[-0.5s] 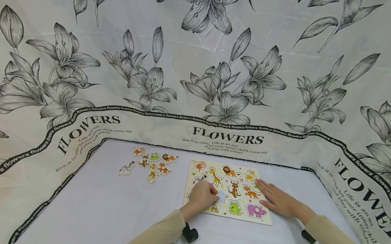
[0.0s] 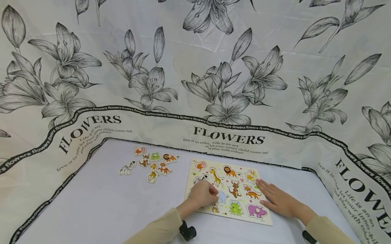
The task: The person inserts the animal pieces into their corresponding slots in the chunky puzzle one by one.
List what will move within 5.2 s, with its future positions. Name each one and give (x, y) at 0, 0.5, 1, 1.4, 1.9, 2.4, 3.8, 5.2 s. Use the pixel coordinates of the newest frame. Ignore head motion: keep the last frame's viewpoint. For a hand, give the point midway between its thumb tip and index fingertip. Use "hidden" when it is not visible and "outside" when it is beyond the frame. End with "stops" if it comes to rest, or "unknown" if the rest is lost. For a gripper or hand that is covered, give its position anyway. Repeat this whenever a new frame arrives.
lion puzzle piece: (169, 158) (169, 158) (169, 158) (169, 158) (169, 158) (169, 158) (172, 157) (198, 162)
left hand: (224, 195) (212, 182) (198, 169) (189, 162) (181, 156) (178, 157) (177, 157) (202, 159)

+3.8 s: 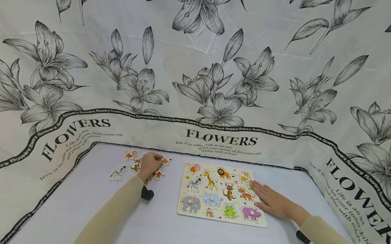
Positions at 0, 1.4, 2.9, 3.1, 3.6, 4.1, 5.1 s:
lion puzzle piece: (164, 161) (191, 165) (219, 171) (221, 172) (225, 172) stops
left hand: (170, 160) (195, 162) (224, 167) (226, 168) (231, 170) stops

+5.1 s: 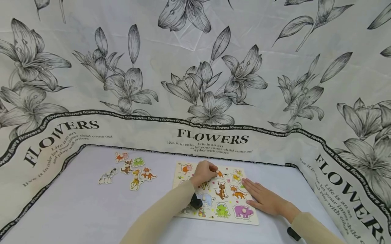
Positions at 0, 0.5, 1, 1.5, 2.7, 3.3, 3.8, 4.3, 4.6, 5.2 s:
left hand: (223, 171) (219, 171) (212, 170) (203, 172) (181, 176) (169, 175) (159, 173) (156, 171) stops

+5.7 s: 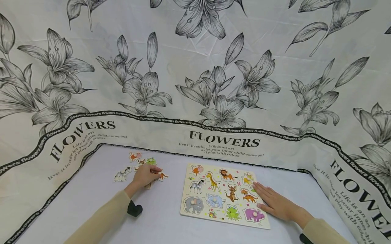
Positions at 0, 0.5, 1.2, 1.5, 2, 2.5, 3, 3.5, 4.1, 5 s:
orange tiger puzzle piece: (161, 174) (162, 174) (171, 174) (178, 175) (190, 177) (203, 180) (213, 184) (224, 188) (235, 189) (246, 193)
left hand: (167, 173) (168, 171) (177, 172) (184, 173) (196, 175) (208, 178) (218, 181) (229, 186) (240, 186) (251, 190)

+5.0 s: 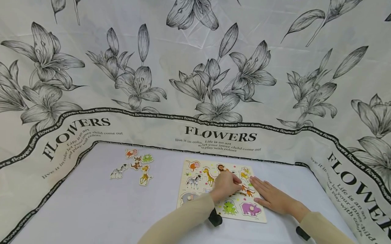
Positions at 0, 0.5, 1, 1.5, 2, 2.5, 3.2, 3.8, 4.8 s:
orange tiger puzzle piece: (243, 188) (247, 191) (249, 192) (249, 193) (249, 193) (248, 192) stops
left hand: (248, 185) (251, 187) (253, 188) (254, 189) (253, 189) (252, 192) (239, 182) (222, 174) (199, 170)

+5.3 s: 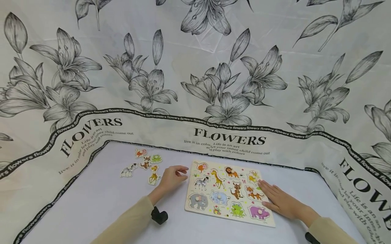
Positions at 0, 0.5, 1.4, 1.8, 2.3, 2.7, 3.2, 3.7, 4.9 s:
yellow giraffe puzzle piece: (153, 176) (153, 176) (153, 176) (153, 176) (153, 177) (154, 178) (154, 178) (154, 175) (171, 176)
left hand: (194, 172) (182, 171) (163, 168) (162, 169) (162, 171) (162, 172) (162, 172) (161, 170) (180, 172)

